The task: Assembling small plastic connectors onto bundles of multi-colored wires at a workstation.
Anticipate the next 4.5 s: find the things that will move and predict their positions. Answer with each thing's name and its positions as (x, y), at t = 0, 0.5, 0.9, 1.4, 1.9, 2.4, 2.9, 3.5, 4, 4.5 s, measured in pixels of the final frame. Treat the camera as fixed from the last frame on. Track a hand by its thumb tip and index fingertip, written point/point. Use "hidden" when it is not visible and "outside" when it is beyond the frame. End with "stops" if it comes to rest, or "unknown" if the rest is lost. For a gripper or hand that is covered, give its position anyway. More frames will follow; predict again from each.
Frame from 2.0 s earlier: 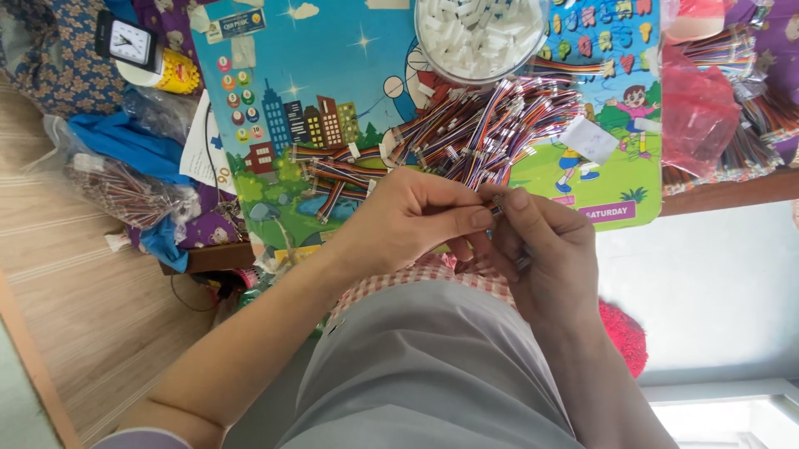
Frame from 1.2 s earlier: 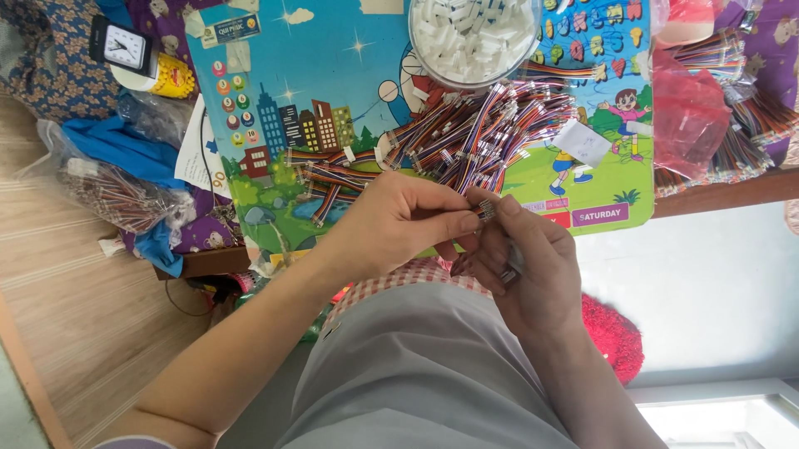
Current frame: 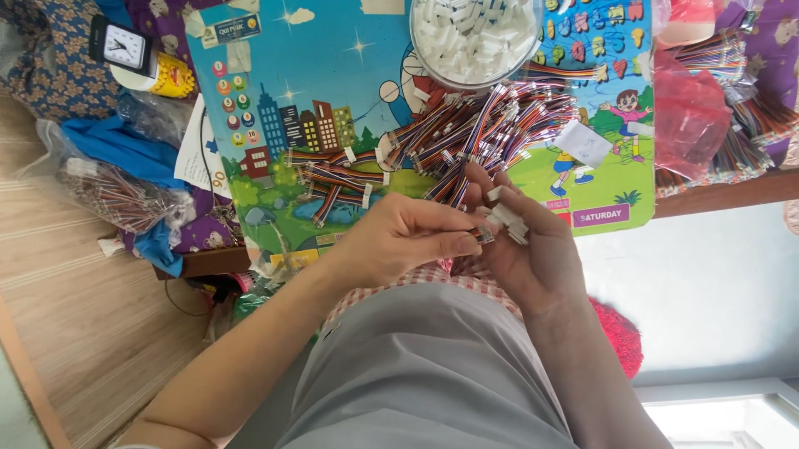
multi-colored wire bundle: (472, 239) (456, 243) (448, 247) (419, 271) (410, 264) (423, 263) (455, 257) (463, 239) (464, 241) (457, 236)
handful of white plastic connectors: (507, 222) (500, 267) (501, 279) (527, 291) (528, 292) (530, 288) (528, 260) (527, 250) (527, 251) (517, 249)
small white plastic connector: (494, 193) (474, 234) (465, 242) (481, 261) (486, 264) (484, 262) (485, 258) (489, 239) (487, 245) (477, 238)
left hand: (474, 242)/(488, 236) (462, 253)/(473, 254) (454, 253)/(465, 256) (457, 278)/(465, 277) (461, 266)/(471, 270) (455, 263)/(467, 269) (457, 255)/(465, 267) (470, 233)/(474, 249) (461, 238)/(471, 252) (454, 235)/(460, 257)
right hand: (504, 197)/(492, 173) (463, 236)/(457, 224) (467, 248)/(465, 233) (488, 265)/(478, 246) (490, 268)/(478, 244) (486, 269)/(478, 241) (481, 264)/(482, 247) (480, 244)/(484, 229) (481, 257)/(484, 237) (467, 243)/(473, 230)

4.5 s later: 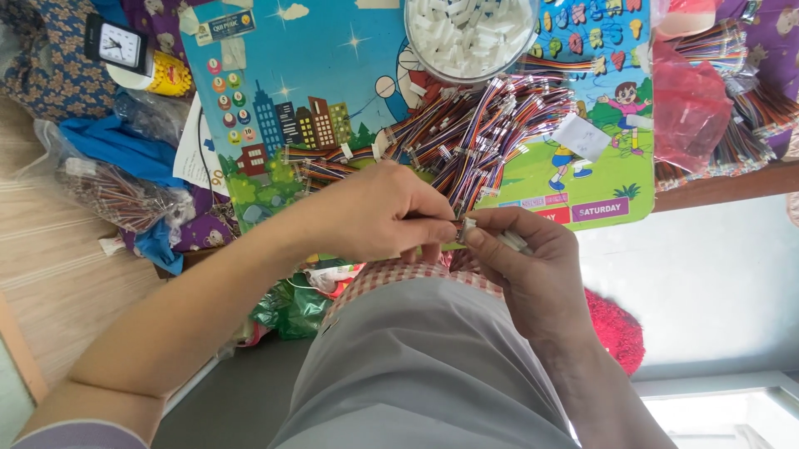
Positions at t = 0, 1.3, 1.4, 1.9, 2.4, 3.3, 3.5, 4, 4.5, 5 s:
multi-colored wire bundle: (452, 228) (458, 207) (460, 206) (446, 212) (356, 150) stops
multi-colored wire bundle: hidden hidden hidden hidden hidden (476, 191) (476, 190) (467, 249) (458, 225) (470, 250)
handful of white plastic connectors: (513, 242) (515, 230) (513, 229) (494, 235) (500, 249) (510, 274) (513, 270) (519, 256) (527, 240) (525, 244)
small white plastic connector: (468, 228) (476, 211) (474, 210) (457, 217) (345, 124) stops
left hand: (449, 228)/(455, 250) (452, 206)/(444, 205) (456, 212)/(451, 209) (447, 220)/(445, 220) (428, 199)/(425, 200) (478, 206)/(479, 202) (492, 208)/(498, 205) (494, 240)/(497, 254) (482, 210)/(489, 222) (481, 257)/(482, 271)
right hand: (463, 236)/(469, 223) (479, 219)/(478, 205) (476, 217)/(472, 205) (460, 225)/(454, 219) (470, 224)/(472, 225) (483, 229)/(472, 241) (471, 235)/(466, 241) (502, 203)/(489, 216) (532, 198)/(474, 176) (482, 224)/(472, 208)

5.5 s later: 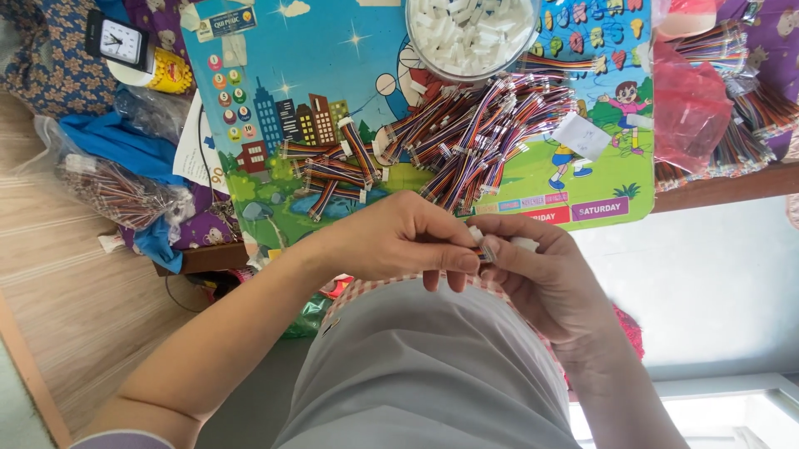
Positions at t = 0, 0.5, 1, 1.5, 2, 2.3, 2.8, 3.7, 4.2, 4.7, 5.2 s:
multi-colored wire bundle: (472, 256) (421, 260) (413, 255) (451, 243) (454, 232) (457, 222) (447, 228) (389, 178) (356, 150) stops
multi-colored wire bundle: hidden hidden hidden hidden hidden hidden hidden hidden (521, 170) (499, 158) (480, 183)
handful of white plastic connectors: (522, 246) (529, 246) (530, 245) (525, 248) (520, 247) (519, 240) (517, 246) (531, 243) (538, 241) hidden hidden
small white plastic connector: (476, 234) (485, 244) (480, 241) (473, 239) (473, 231) (473, 219) (468, 231) (408, 163) (376, 126) stops
left hand: (476, 266)/(480, 274) (468, 261)/(462, 276) (462, 256)/(457, 272) (454, 247)/(461, 257) (457, 244)/(458, 262) (458, 233)/(462, 254) (441, 229)/(440, 243) (408, 167)/(410, 146) (519, 170)/(540, 177) (503, 197)/(516, 191) (494, 139)/(512, 144)
right hand: (484, 245)/(474, 226) (495, 257)/(485, 234) (489, 251)/(482, 229) (476, 248)/(477, 230) (469, 242)/(476, 226) (471, 229)/(479, 216) (465, 240)/(472, 226) (491, 193)/(495, 200) (532, 202)/(515, 211) (494, 213)/(491, 226) (481, 231)/(480, 245)

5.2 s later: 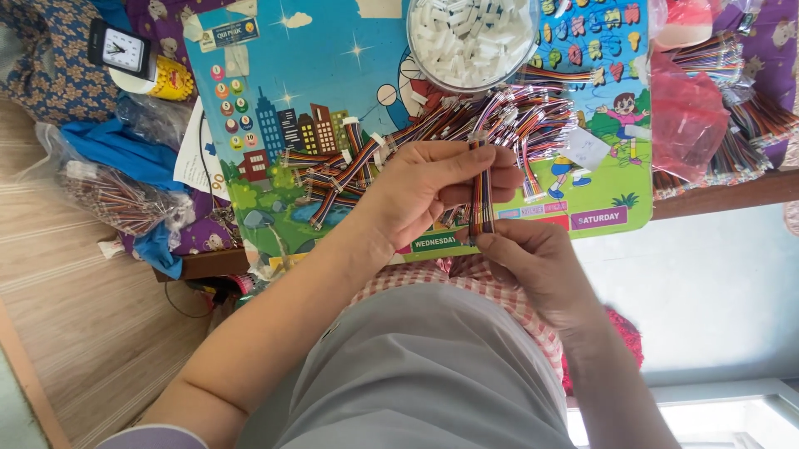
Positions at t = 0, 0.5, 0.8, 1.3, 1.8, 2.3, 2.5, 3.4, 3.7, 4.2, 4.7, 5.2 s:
multi-colored wire bundle: (481, 196) (467, 254) (451, 233) (473, 227) (473, 250) (472, 256) (475, 263) (470, 256) (469, 253) (463, 246) (400, 196) (353, 155)
multi-colored wire bundle: (526, 170) (526, 170) (526, 170) (526, 170) (526, 170) (526, 170) (526, 170) (526, 170) (526, 170) (526, 170) (526, 170) (525, 200)
handful of white plastic connectors: hidden hidden (535, 237) (520, 248) (531, 236) (523, 256) (522, 261) (533, 257) (525, 263) (526, 259) hidden hidden
small white plastic connector: hidden hidden hidden (492, 215) (487, 232) (483, 250) (488, 258) (487, 253) (481, 251) (484, 245) (430, 193) (384, 147)
left hand: (495, 155)/(512, 159) (506, 240)/(509, 249) (490, 216)/(494, 220) (484, 231)/(492, 226) (475, 258)/(486, 259) (476, 263)/(478, 275) (479, 270)/(477, 282) (473, 261)/(461, 273) (464, 254)/(474, 266) (463, 242)/(463, 266) (417, 200)/(423, 216) (466, 211)/(475, 214)
right hand: (481, 242)/(481, 257) (511, 203)/(497, 201) (537, 202)/(503, 173) (508, 217)/(493, 212) (500, 237)/(491, 211) (487, 268)/(476, 241) (493, 269)/(482, 251) (495, 260)/(489, 249) (475, 263)/(483, 246) (473, 251)/(481, 237) (502, 225)/(501, 229) (534, 216)/(534, 229)

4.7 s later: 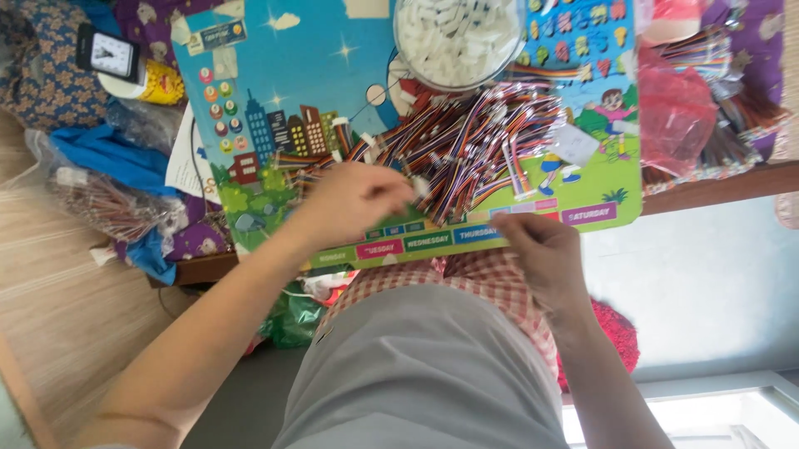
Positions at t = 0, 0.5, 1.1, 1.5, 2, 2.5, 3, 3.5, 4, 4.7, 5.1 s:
multi-colored wire bundle: (390, 191) (342, 155) stops
multi-colored wire bundle: (516, 167) (512, 192) (472, 196) (455, 255) (450, 260) (451, 233) (453, 253) (409, 266) (407, 261) (452, 255) (450, 249)
small white plastic connector: (419, 187) (373, 142) stops
small white plastic connector: hidden hidden hidden hidden hidden (491, 214) (477, 246) (479, 254) (480, 252) (475, 251) (468, 247)
left hand: (408, 195)/(415, 211) (457, 205)/(467, 208) (496, 207)/(504, 207) (496, 219)/(505, 227) (498, 230)/(497, 243) (470, 227)/(479, 231) (462, 256)/(472, 261) (458, 265)/(468, 269) (457, 261)/(468, 267) (454, 259)/(468, 263) (454, 254)/(458, 268)
right hand: (494, 219)/(494, 223) (526, 209)/(527, 223) (472, 235)/(466, 237) (529, 206)/(512, 207) (498, 196)/(490, 205) (501, 223)/(483, 201) (478, 254)/(471, 230) (495, 262)/(483, 241) (496, 263)/(485, 238) (484, 263)/(477, 243) (457, 260)/(463, 242)

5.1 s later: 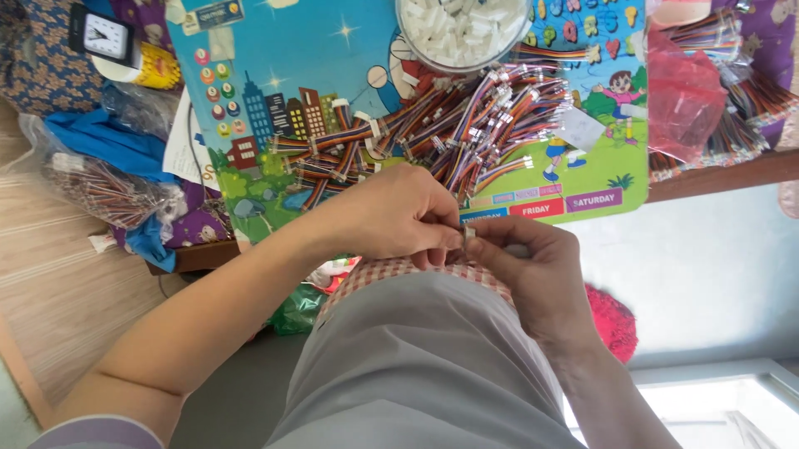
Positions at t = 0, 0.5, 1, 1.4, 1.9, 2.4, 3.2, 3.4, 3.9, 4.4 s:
multi-colored wire bundle: (452, 233) (450, 232) (372, 151) (343, 121) stops
multi-colored wire bundle: hidden hidden hidden (461, 176) (467, 184) (459, 233) (473, 222) (443, 222) (463, 230) (465, 250)
handful of white plastic connectors: hidden hidden hidden hidden hidden hidden hidden (514, 223) (510, 239) (507, 255)
small white plastic connector: (469, 233) (470, 233) (391, 152) (374, 130) stops
left hand: (454, 241)/(459, 256) (454, 228)/(452, 243) (379, 159)/(382, 157) (460, 179)/(453, 179) (491, 222)/(498, 214) (486, 197)/(503, 201) (489, 221)/(491, 234) (473, 200)/(476, 218) (471, 242)/(469, 254) (466, 254)/(472, 267)
right hand: (458, 248)/(463, 230) (460, 238)/(467, 224) (475, 221)/(477, 214) (471, 213)/(468, 208) (466, 230)/(464, 228) (519, 208)/(502, 205) (511, 189)/(487, 186) (516, 216)/(494, 179) (498, 221)/(484, 203) (495, 230)/(483, 222)

